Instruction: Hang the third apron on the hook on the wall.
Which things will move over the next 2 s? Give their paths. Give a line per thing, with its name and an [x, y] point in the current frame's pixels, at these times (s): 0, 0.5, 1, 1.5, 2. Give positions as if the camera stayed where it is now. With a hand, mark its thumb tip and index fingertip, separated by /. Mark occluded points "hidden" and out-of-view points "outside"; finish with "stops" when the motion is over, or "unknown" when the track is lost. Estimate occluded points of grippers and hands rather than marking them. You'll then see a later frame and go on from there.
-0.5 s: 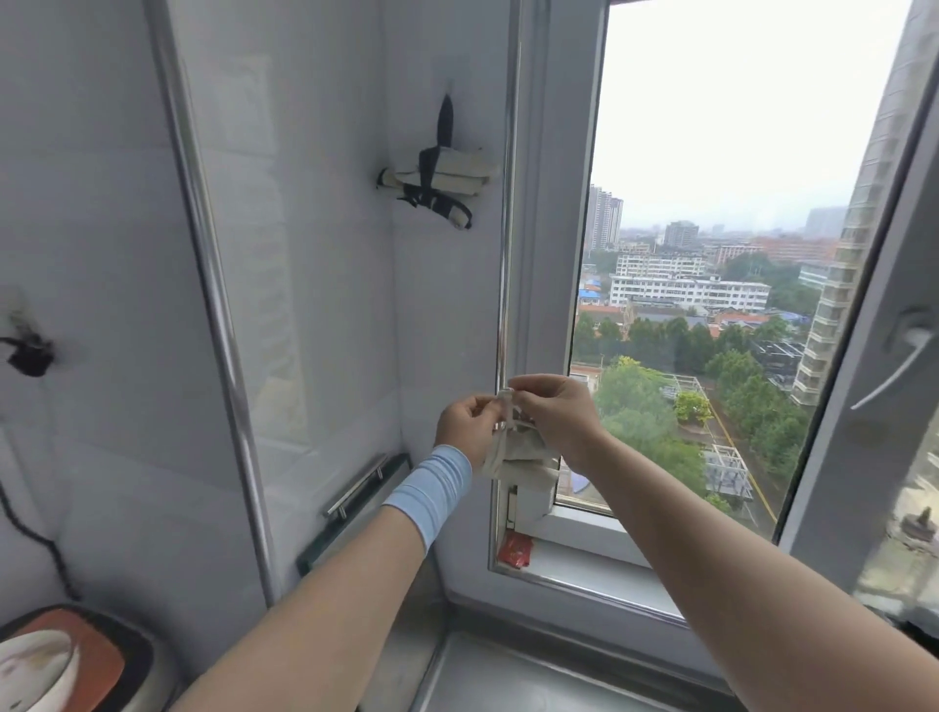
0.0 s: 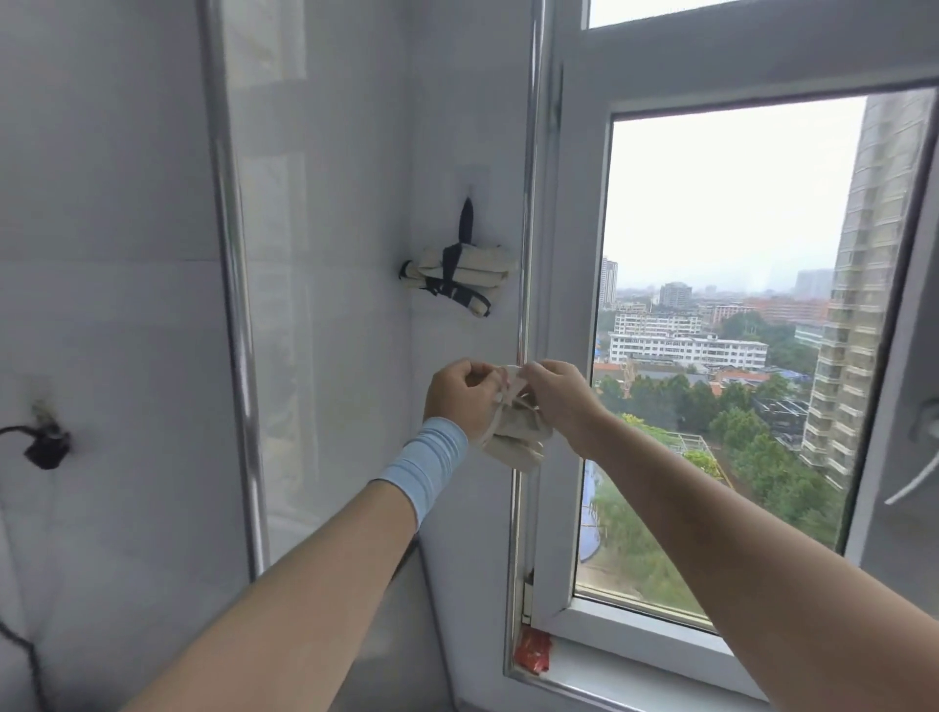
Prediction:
folded beige apron with light ties: [515, 429] [486, 271] [472, 237] [477, 251] [467, 261]
left hand: [499, 370]/[496, 377] [461, 221]/[472, 225] [460, 188]/[468, 192] [458, 209]/[465, 223] [449, 224]/[437, 250]
right hand: [525, 375]/[518, 393] [495, 205]/[489, 217] [471, 187]/[476, 204] [472, 206]/[486, 222] [472, 220]/[480, 255]

